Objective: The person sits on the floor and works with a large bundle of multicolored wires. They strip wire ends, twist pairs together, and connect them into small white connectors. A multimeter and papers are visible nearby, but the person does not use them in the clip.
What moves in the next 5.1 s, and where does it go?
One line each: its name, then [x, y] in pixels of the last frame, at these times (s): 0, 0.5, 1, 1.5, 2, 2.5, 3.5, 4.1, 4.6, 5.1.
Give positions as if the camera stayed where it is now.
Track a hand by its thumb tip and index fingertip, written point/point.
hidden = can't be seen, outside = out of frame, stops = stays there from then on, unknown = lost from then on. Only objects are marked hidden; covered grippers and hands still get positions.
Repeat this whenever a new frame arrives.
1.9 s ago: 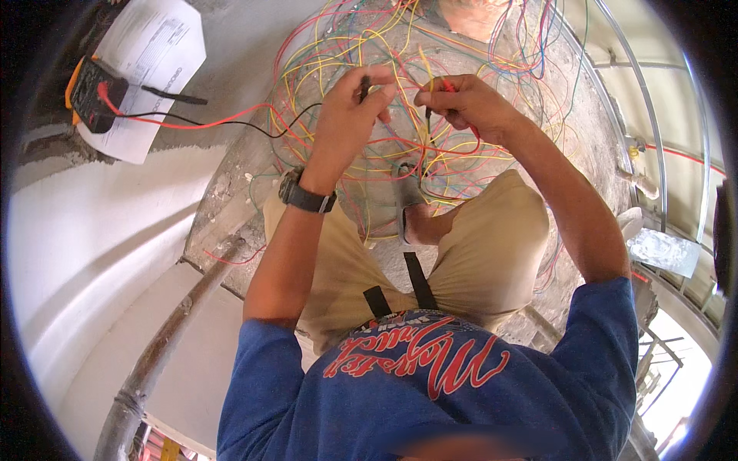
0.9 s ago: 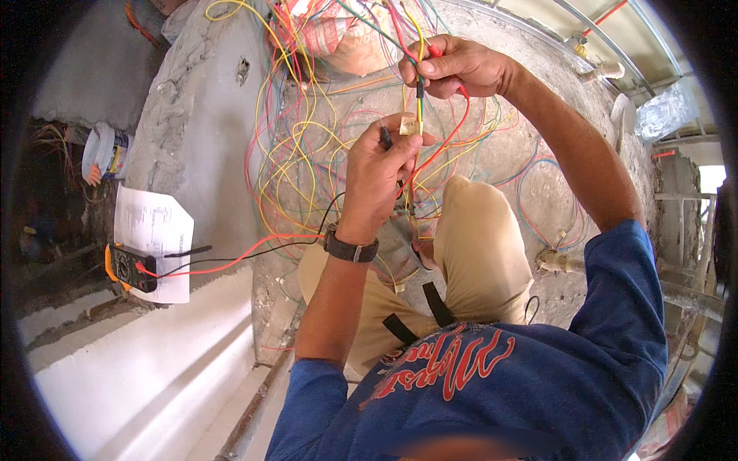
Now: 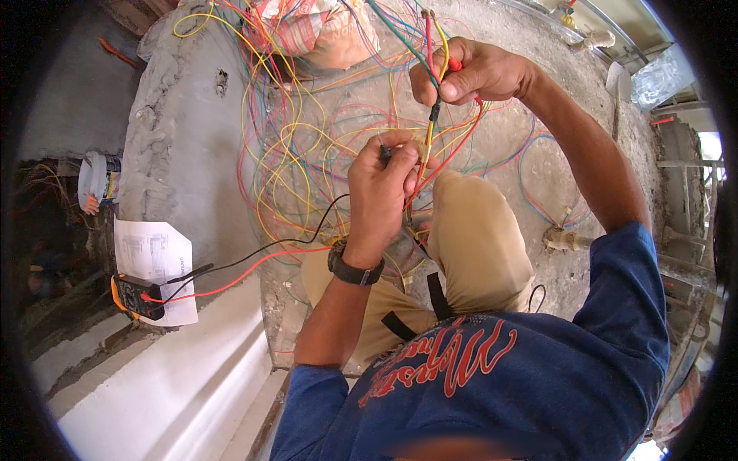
yellow, red and green wire bundle with white tag: [427, 146] [434, 135] [394, 135] [357, 156] [318, 198] [266, 233] [260, 202] [265, 199] stops
red multimeter probe: [457, 67] [448, 67] [395, 64] [404, 85] [379, 184] [344, 201] [341, 198] [346, 190] stops
black multimeter probe: [385, 154] [384, 173] [367, 154] [329, 165] [285, 196] [275, 212] [259, 237] [265, 238] [269, 234] [270, 240]
left hand: [411, 145]/[412, 136] [411, 173]/[406, 169] [403, 142]/[386, 134] [352, 158]/[356, 149] [302, 202]/[308, 183] [250, 238]/[265, 229] [260, 212]/[271, 215] [267, 212]/[277, 214] [273, 210]/[280, 205] [270, 218]/[278, 211]
right hand: [440, 93]/[424, 102] [422, 83]/[422, 92] [364, 89]/[373, 95] [366, 90]/[359, 107] [340, 189]/[334, 198] [313, 236]/[321, 239] [314, 207]/[324, 203] [321, 205]/[331, 202] [325, 203]/[337, 200] [326, 205]/[338, 201]

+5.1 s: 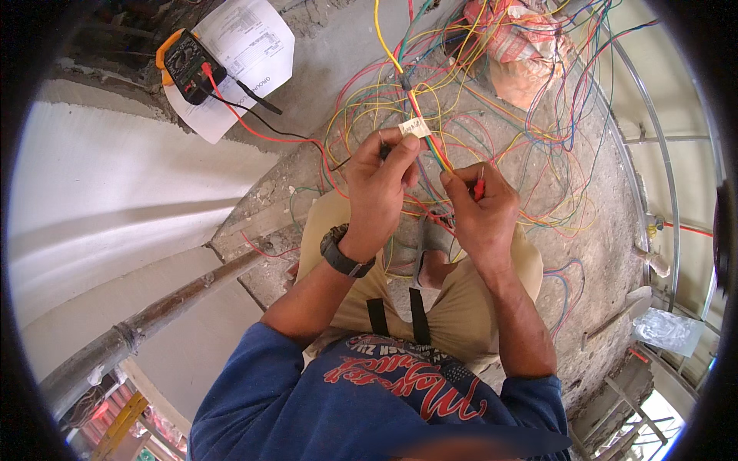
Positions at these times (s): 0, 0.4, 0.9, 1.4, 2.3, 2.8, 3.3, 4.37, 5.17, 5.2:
left hand: [411, 137]/[418, 139] [411, 141]/[414, 144] [403, 142]/[407, 146] [403, 140]/[408, 143] [401, 140]/[407, 144] stops

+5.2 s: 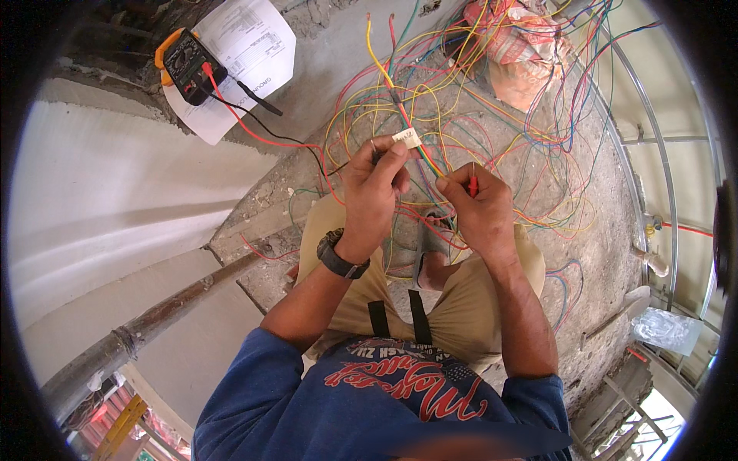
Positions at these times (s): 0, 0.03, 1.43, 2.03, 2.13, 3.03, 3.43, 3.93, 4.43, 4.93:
yellow, red and green wire bundle with white tag: [412, 137] [412, 137] [414, 138] [411, 138] [411, 138] [402, 140] [425, 126] [420, 119] [431, 122] [428, 124]
red multimeter probe: [473, 184] [473, 185] [472, 184] [470, 184] [470, 184] [452, 164] [450, 141] [435, 165] [357, 179] [357, 179]
black multimeter probe: [377, 157] [377, 157] [376, 158] [375, 160] [375, 160] [344, 153] [362, 157] [365, 168] [294, 193] [304, 187]
left hand: [399, 145]/[406, 148] [399, 145]/[406, 148] [398, 145]/[404, 145] [402, 151]/[403, 145] [404, 153]/[404, 146] [363, 142]/[370, 133] [371, 165]/[365, 157] [355, 173]/[354, 169] [284, 200]/[282, 198] [296, 199]/[298, 183]
right hand: [444, 182]/[453, 190] [444, 182]/[452, 190] [444, 183]/[452, 189] [442, 181]/[451, 188] [442, 182]/[452, 189] [429, 171]/[433, 177] [431, 143]/[432, 151] [429, 137]/[423, 149] [429, 154]/[430, 158] [428, 157]/[432, 158]

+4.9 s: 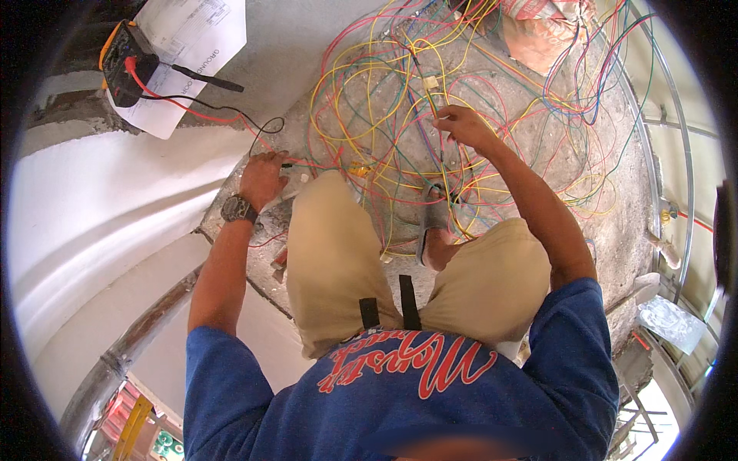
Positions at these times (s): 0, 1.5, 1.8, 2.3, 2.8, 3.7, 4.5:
left hand: [282, 174]/[284, 156] outside [617, 408]/[597, 386] [578, 382]/[541, 370] [572, 388]/[543, 392] [634, 452]/[646, 409] unknown
right hand: [432, 122]/[437, 123] [573, 443]/[591, 411] [542, 407]/[549, 378] [541, 414]/[549, 400] [553, 419]/[555, 395] unknown

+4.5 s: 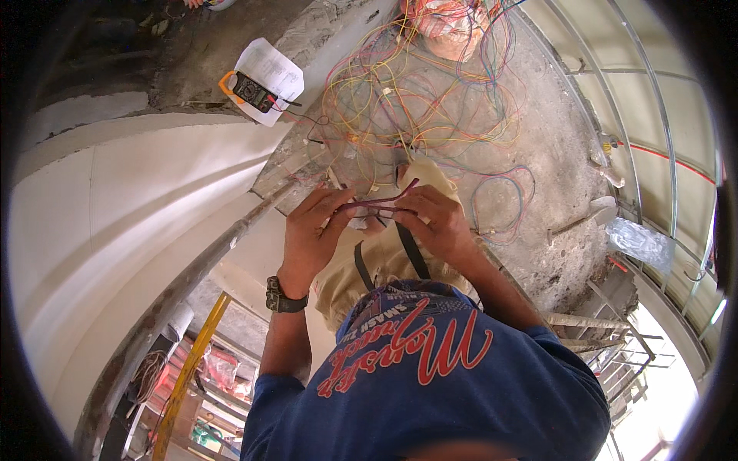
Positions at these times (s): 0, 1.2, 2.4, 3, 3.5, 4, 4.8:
yellow, red and green wire bundle with white tag: [387, 91] [387, 91] [387, 91] [387, 91] [387, 91] [405, 104] [375, 103]
purple-framed eyeglasses: [375, 207] [403, 137] [376, 135] hidden hidden hidden hidden
left hand: [347, 210]/[349, 188] [378, 134]/[398, 144] [332, 150]/[338, 133] [333, 158]/[341, 142] [375, 94]/[377, 92] [401, 105]/[406, 106] [371, 107]/[380, 105]
right hand: [400, 221]/[400, 205] [427, 126]/[420, 130] [449, 142]/[440, 122] [448, 143]/[437, 129] [432, 109]/[424, 104] [416, 107]/[406, 116] [384, 131]/[385, 139]

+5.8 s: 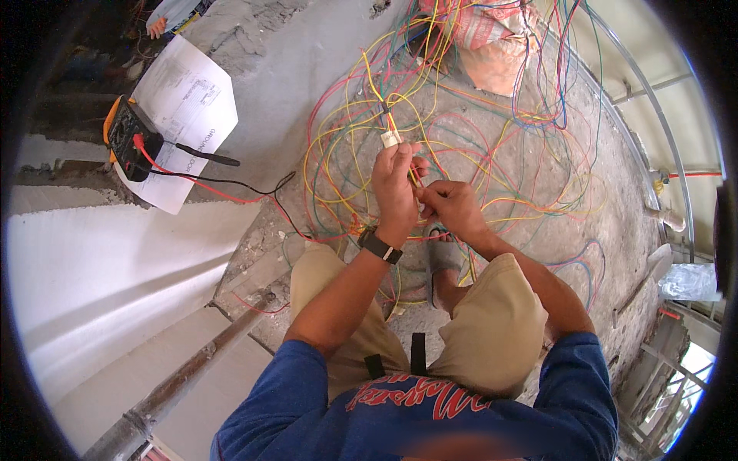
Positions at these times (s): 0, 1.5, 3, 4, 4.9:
yellow, red and green wire bundle with white tag: [393, 138] [328, 126] [359, 140] [386, 117] [375, 111]
left hand: [396, 144]/[406, 148] [356, 122]/[360, 121] [384, 151]/[397, 124] [405, 134]/[418, 119] [363, 110]/[374, 117]
right hand: [420, 191]/[423, 205] [394, 181]/[407, 196] [403, 202]/[419, 217] [393, 186]/[409, 203] [397, 178]/[411, 196]

